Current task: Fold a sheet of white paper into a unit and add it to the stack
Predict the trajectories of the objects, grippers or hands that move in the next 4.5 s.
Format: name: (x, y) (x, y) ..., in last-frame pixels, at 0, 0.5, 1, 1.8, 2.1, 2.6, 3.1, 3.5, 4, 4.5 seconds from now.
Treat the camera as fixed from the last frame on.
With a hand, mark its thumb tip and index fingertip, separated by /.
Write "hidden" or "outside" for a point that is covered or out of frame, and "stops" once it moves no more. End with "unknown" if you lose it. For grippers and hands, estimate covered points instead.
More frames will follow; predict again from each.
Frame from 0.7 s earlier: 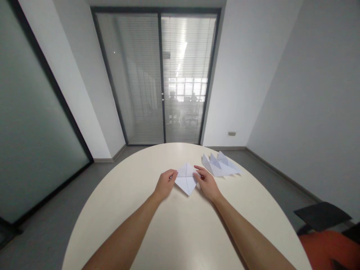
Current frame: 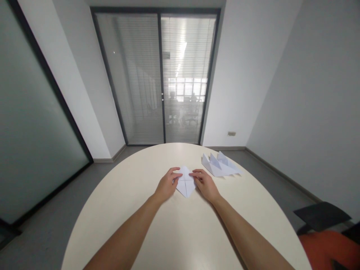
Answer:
white folded paper boat: (186, 181) (186, 187) (185, 186) (186, 183) (185, 184) (186, 177) (185, 172) (185, 174) (183, 180) (185, 180)
left hand: (177, 178)/(183, 176) (184, 185)/(189, 181) (180, 182)/(183, 179) (177, 177)/(177, 179) (176, 176)/(176, 177) (179, 178)/(180, 171) (178, 175)/(177, 167) (175, 173)/(178, 173) (180, 183)/(182, 183) (181, 184)/(183, 178)
right hand: (195, 177)/(189, 175) (188, 187)/(184, 176) (189, 187)/(185, 175) (191, 180)/(190, 174) (190, 178)/(189, 174) (193, 175)/(192, 171) (193, 175)/(194, 167) (195, 175)/(193, 173) (190, 185)/(185, 180) (190, 185)/(188, 173)

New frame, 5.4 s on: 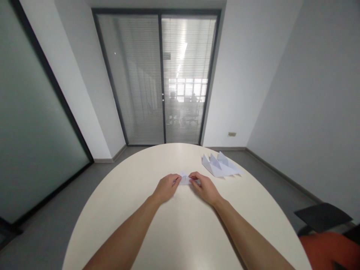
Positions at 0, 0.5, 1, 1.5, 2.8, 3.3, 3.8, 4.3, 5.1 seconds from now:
white folded paper boat: (185, 180) (185, 177) (184, 177) (183, 177) (185, 179) (187, 181) (187, 180) (186, 181) (186, 190)
left hand: (180, 178)/(183, 181) (180, 184)/(182, 172) (179, 178)/(180, 171) (185, 182)/(175, 160) (185, 181)/(183, 166) (180, 180)/(186, 173) (183, 180)/(185, 176) (184, 181)/(183, 174) (183, 179)/(183, 185)
right hand: (192, 181)/(189, 179) (196, 177)/(189, 175) (188, 183)/(189, 176) (185, 186)/(185, 173) (189, 183)/(184, 170) (194, 178)/(186, 173) (189, 180)/(187, 172) (186, 188)/(186, 172) (188, 181)/(186, 185)

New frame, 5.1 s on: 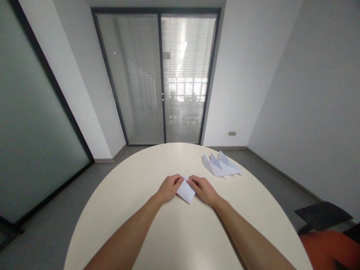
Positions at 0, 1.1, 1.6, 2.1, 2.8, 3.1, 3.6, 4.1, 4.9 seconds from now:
white folded paper boat: (186, 190) (186, 189) (186, 184) (185, 177) (186, 170) (185, 170) (184, 172) (183, 176) (184, 180)
left hand: (184, 179)/(183, 185) (183, 177)/(180, 182) (180, 173)/(179, 178) (173, 168)/(173, 171) (181, 172)/(175, 169) (179, 173)/(177, 170) (178, 173)/(175, 174) (181, 176)/(181, 175) (176, 173)/(168, 158)
right hand: (188, 181)/(186, 185) (187, 179)/(187, 185) (191, 175)/(191, 182) (198, 169)/(196, 172) (202, 168)/(202, 168) (199, 170)/(199, 170) (198, 171)/(198, 171) (190, 178)/(189, 170) (190, 178)/(188, 178)

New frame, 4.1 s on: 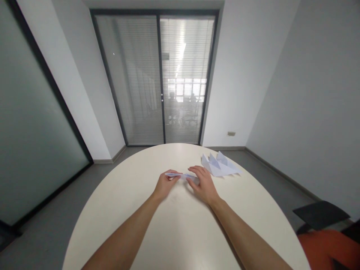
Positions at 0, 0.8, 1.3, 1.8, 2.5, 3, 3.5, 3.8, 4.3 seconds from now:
white folded paper boat: (183, 176) (183, 180) (184, 183) (183, 180) (184, 179) (201, 169) (205, 169) stops
left hand: (181, 176)/(180, 175) (176, 174)/(167, 158) (183, 187)/(186, 179) (178, 183)/(175, 173) (174, 181)/(171, 170) stops
right hand: (189, 178)/(188, 170) (189, 178)/(187, 178) (190, 182)/(185, 180) (193, 186)/(190, 185) (194, 182)/(192, 177) (210, 172)/(207, 171) (211, 172)/(212, 174) (210, 172)/(213, 174) (207, 172)/(209, 172)

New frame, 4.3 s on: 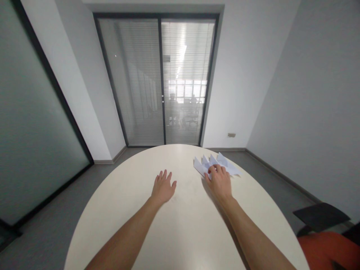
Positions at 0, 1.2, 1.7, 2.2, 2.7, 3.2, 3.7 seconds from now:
white folded paper boat: (205, 171) (207, 171) (205, 169) (180, 171) (182, 179) (180, 176) (188, 178)
left hand: (175, 182)/(171, 173) (182, 189)/(181, 178) (181, 186)/(181, 177) unknown
right hand: (207, 173)/(209, 173) (187, 189)/(185, 178) (209, 177)/(208, 170) (189, 187)/(181, 184) (191, 185)/(185, 184) (191, 179)/(189, 177) (200, 170)/(201, 168)

